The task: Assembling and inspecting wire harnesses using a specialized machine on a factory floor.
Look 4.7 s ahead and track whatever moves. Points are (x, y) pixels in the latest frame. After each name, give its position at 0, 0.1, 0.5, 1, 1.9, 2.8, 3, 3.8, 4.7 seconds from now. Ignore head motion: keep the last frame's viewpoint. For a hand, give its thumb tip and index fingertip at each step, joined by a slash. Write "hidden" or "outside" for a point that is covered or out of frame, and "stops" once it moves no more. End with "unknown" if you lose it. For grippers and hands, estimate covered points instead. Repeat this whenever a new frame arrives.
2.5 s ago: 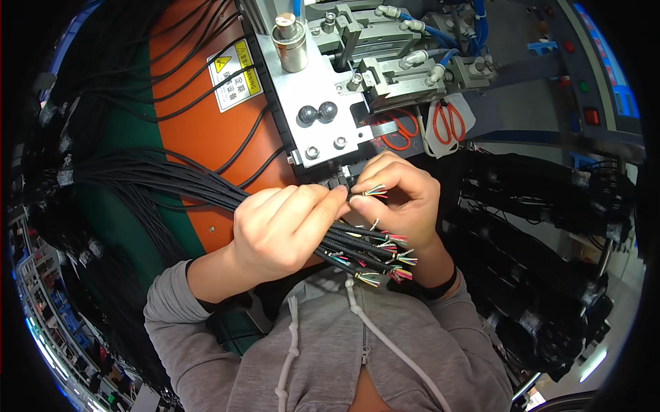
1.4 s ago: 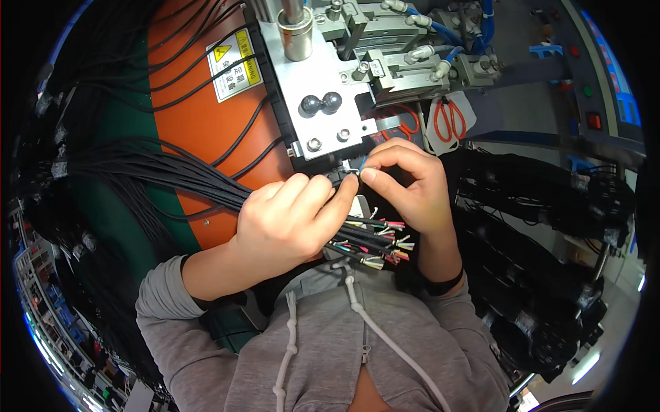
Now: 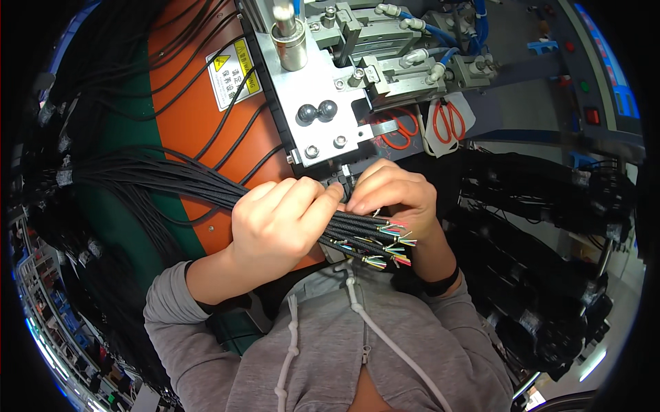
black cable with colored wire ends: hidden hidden (229, 175) (220, 174) (218, 172) (218, 164) (221, 154) (220, 110) (220, 110)
black cable with colored wire ends: hidden hidden hidden hidden hidden hidden hidden (251, 178) (240, 187)
left hand: (318, 210)/(324, 188) (320, 211)/(328, 187) (331, 214)/(336, 191) (324, 205)/(330, 187) (317, 202)/(344, 176) (321, 195)/(332, 173) (317, 196)/(323, 180) (323, 212)/(324, 187) (330, 195)/(326, 189)
right hand: (355, 226)/(356, 209) (356, 225)/(358, 206) (353, 208)/(367, 191) (347, 193)/(359, 182) (358, 171)/(364, 170) (356, 163)/(360, 164) (354, 160)/(359, 162) (349, 196)/(361, 183) (343, 194)/(352, 179)

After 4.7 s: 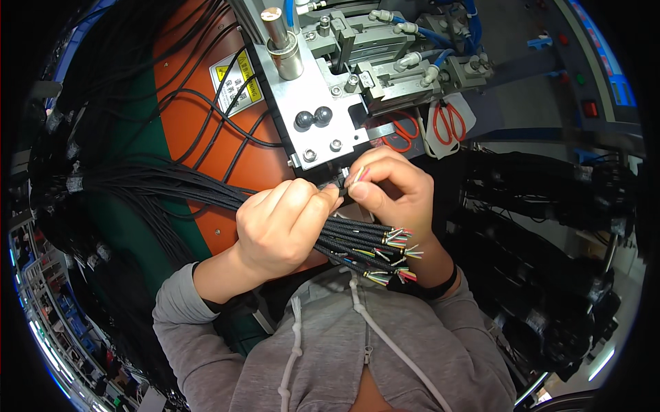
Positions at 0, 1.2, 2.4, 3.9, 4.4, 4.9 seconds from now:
bundle of black cables: (209, 192) (218, 199) (205, 196) (220, 196) (220, 203) (215, 195)
black cable with colored wire ends: (245, 191) (335, 181) hidden hidden hidden hidden
black cable with colored wire ends: hidden hidden hidden (247, 174) (237, 177) (236, 161)
left hand: (332, 197)/(327, 191) (324, 205)/(336, 176) (314, 203)/(317, 190) (325, 209)/(344, 184) (321, 209)/(343, 177) (325, 193)/(332, 176)
right hand: (344, 196)/(352, 181) (357, 170)/(363, 171) (362, 215)/(365, 207) (365, 184)/(374, 183) (359, 171)/(366, 172) (354, 166)/(358, 163)

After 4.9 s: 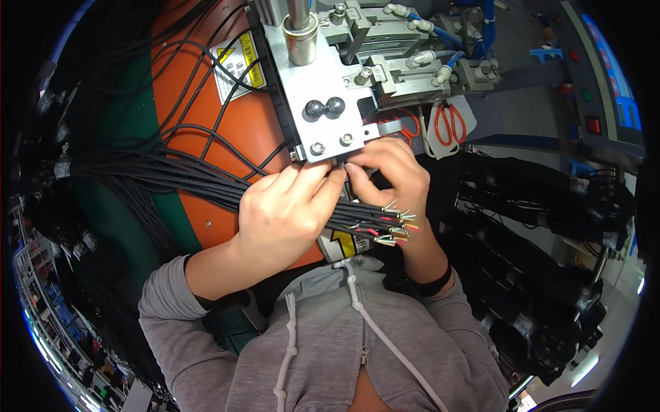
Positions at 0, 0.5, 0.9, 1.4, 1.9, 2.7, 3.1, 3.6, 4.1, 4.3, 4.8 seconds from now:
black cable with colored wire ends: (233, 149) (233, 112) (233, 112) (233, 112) (233, 112) (233, 112) (233, 112) (233, 112) hidden hidden hidden
black cable with colored wire ends: hidden hidden (357, 193) (230, 174) (217, 172) (229, 165) (221, 170) (224, 154) hidden hidden hidden
black cable with colored wire ends: hidden hidden hidden hidden hidden hidden hidden hidden (360, 204) (248, 183) (241, 179)
left hand: (326, 188)/(334, 171) (319, 202)/(329, 179) (334, 204)/(340, 179) (340, 211)/(334, 189) (330, 202)/(332, 188) (328, 208)/(351, 183) (326, 203)/(340, 174) (327, 191)/(337, 172) (330, 191)/(336, 174) (343, 206)/(352, 184) (341, 205)/(338, 189)
right hand: (356, 162)/(361, 159) (368, 209)/(376, 197) (364, 200)/(377, 185) (346, 200)/(359, 183) (350, 190)/(367, 181) (366, 185)/(375, 183) (363, 168)/(366, 168) (361, 160)/(364, 161) (376, 211)/(379, 200) (369, 205)/(376, 187) (349, 192)/(363, 180)

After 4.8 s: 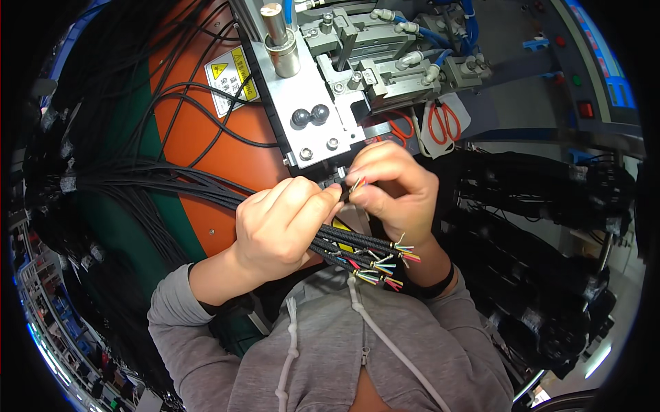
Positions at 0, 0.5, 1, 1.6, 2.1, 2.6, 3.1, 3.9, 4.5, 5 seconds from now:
black cable with colored wire ends: (237, 186) (227, 184) (224, 185) (225, 188) (224, 183) (216, 155) hidden hidden hidden hidden
black cable with colored wire ends: hidden hidden hidden hidden hidden (362, 208) (243, 161) (235, 164) (227, 163) (228, 169)
left hand: (335, 207)/(331, 192) (321, 210)/(334, 183) (325, 212)/(340, 185) (322, 210)/(336, 177) (323, 196)/(332, 174) (317, 200)/(323, 177) (328, 203)/(330, 182) (323, 213)/(346, 185) (325, 204)/(334, 176) (325, 206)/(332, 178)
right hand: (342, 194)/(354, 182) (357, 198)/(369, 190) (358, 190)/(369, 186) (356, 170)/(361, 170) (353, 165)/(359, 166) (377, 212)/(382, 198) (341, 194)/(350, 178) (356, 177)/(364, 176) (355, 169)/(361, 170) (354, 168)/(360, 169)

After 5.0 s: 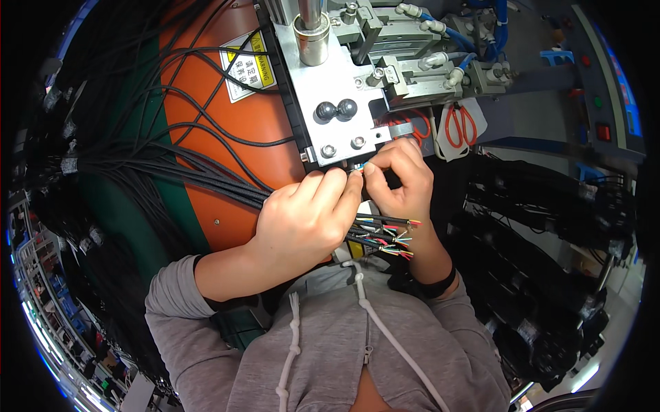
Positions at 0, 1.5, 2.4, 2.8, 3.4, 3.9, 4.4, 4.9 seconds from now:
bundle of black cables: (224, 182) (210, 177) (219, 178) (222, 181) (223, 183) (220, 181) (225, 184) (222, 178)
black cable with colored wire ends: hidden (255, 131) (252, 138) (252, 142) (245, 144) (251, 142) (244, 142) (247, 127)
left hand: (337, 203)/(347, 175) (346, 200)/(342, 186) (333, 202)/(344, 190) (337, 207)/(355, 182) (333, 205)/(349, 171) (338, 208)/(358, 187) (336, 206)/(348, 177) (335, 194)/(346, 169)
right hand: (369, 166)/(375, 168) (354, 191)/(382, 173) (371, 196)/(380, 193) (375, 169)/(379, 169) (372, 175)/(377, 172) (375, 196)/(381, 188) (371, 171)/(376, 172) (365, 164)/(369, 164)

